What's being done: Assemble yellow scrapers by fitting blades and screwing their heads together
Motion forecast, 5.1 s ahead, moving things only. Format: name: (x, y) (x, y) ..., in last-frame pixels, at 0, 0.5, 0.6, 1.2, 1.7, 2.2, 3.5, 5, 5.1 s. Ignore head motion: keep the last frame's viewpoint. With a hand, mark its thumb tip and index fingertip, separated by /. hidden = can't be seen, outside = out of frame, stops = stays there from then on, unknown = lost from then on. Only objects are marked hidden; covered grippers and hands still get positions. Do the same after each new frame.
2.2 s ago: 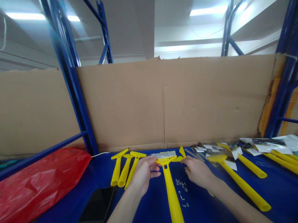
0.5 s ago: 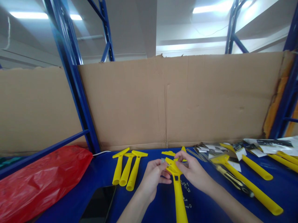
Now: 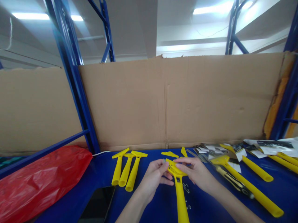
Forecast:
yellow scraper with metal blade: (180, 190) (180, 191) (181, 190) (183, 187) (200, 184) (196, 182) (195, 181) (171, 150) (170, 150)
yellow scraper head cover plate: (174, 167) (175, 169) (175, 170) (176, 165) (188, 157) (183, 159) (182, 163) hidden hidden
left hand: (172, 159)/(172, 165) (175, 164)/(172, 162) (175, 165)/(172, 163) (172, 163)/(168, 159) (179, 187)/(181, 183) (178, 183)/(177, 183) (175, 166)/(178, 167) (170, 163)/(169, 165) (167, 163)/(167, 166)
right hand: (175, 164)/(172, 163) (175, 170)/(169, 167) (176, 171)/(169, 170) (175, 165)/(177, 175) (188, 161)/(187, 165) (184, 160)/(183, 167) (180, 162)/(181, 172) (189, 164)/(193, 171) (189, 178)/(193, 183)

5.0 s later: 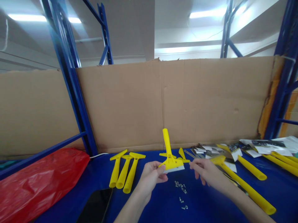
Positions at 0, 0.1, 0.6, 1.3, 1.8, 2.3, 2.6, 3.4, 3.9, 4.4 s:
yellow scraper with metal blade: (168, 151) (167, 151) (168, 151) (169, 152) (169, 153) (173, 152) (174, 151) (177, 151) (177, 151) (171, 152)
left hand: (167, 164)/(166, 166) (165, 164)/(165, 166) (164, 166)/(165, 166) (167, 171)/(167, 168) (167, 171)/(165, 167) (172, 171)/(172, 170) (177, 170)/(173, 171) (178, 173)/(174, 171) (179, 173)/(174, 173) (168, 171)/(169, 168)
right hand: (186, 164)/(190, 172) (186, 178)/(190, 184) (184, 197)/(182, 201) (182, 196)/(182, 201) (185, 196)/(183, 201) (172, 169)/(170, 172) (172, 168)/(168, 172) (175, 168)/(176, 165) (175, 170)/(174, 173) (208, 160)/(208, 160)

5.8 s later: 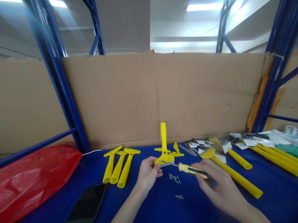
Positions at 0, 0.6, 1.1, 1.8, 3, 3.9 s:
yellow and black screwdriver: (191, 170) (191, 171) (189, 165) (187, 162) (187, 163) (186, 167)
right hand: (198, 173)/(191, 168) (197, 175)/(189, 168) (193, 162)/(193, 156) (194, 161)/(192, 154) (195, 165)/(192, 153) (195, 165)/(190, 157)

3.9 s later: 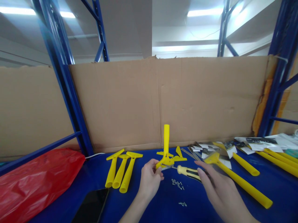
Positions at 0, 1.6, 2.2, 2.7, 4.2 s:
yellow and black screwdriver: (189, 173) (190, 170) (191, 167) (193, 172) hidden
right hand: (199, 171)/(193, 162) (201, 167)/(200, 155) (198, 168)/(199, 161) (201, 162)/(198, 161) unknown

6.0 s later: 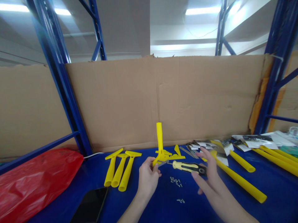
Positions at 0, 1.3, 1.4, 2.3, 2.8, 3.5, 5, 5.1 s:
yellow scraper with metal blade: (161, 146) (162, 148) (163, 148) (161, 146) (163, 146) (166, 146) (193, 168) (196, 175)
yellow and black screwdriver: hidden (187, 169) (187, 169) (188, 169) (188, 168) (190, 172) (195, 156) (195, 161)
left hand: (160, 163)/(158, 160) (160, 166)/(160, 161) (160, 166)/(160, 162) (160, 164)/(159, 161) (160, 164)/(160, 161) (161, 164)/(161, 162) (157, 166)/(168, 159) (158, 166)/(169, 158)

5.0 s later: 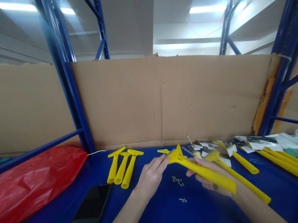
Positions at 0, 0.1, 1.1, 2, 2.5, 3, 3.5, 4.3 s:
yellow scraper with metal blade: (196, 168) (198, 174) (197, 174) (191, 180) (193, 182) (191, 169) (158, 150) (158, 154)
yellow and black screwdriver: (197, 155) (197, 161) (196, 163) (190, 168) (189, 168) (197, 180) (185, 169) (186, 166)
left hand: (159, 164)/(170, 158) (160, 164)/(171, 157) (173, 179)/(174, 179) (168, 159)/(170, 160) (170, 163)/(175, 160) (166, 167)/(174, 158) (166, 163)/(168, 161) (166, 165)/(168, 163)
right hand: (192, 157)/(187, 163) (191, 164)/(185, 168) (188, 167)/(182, 160) (183, 174)/(176, 166) (182, 175)/(176, 168) (184, 161)/(185, 178) (179, 176)/(181, 177) (181, 174)/(181, 174)

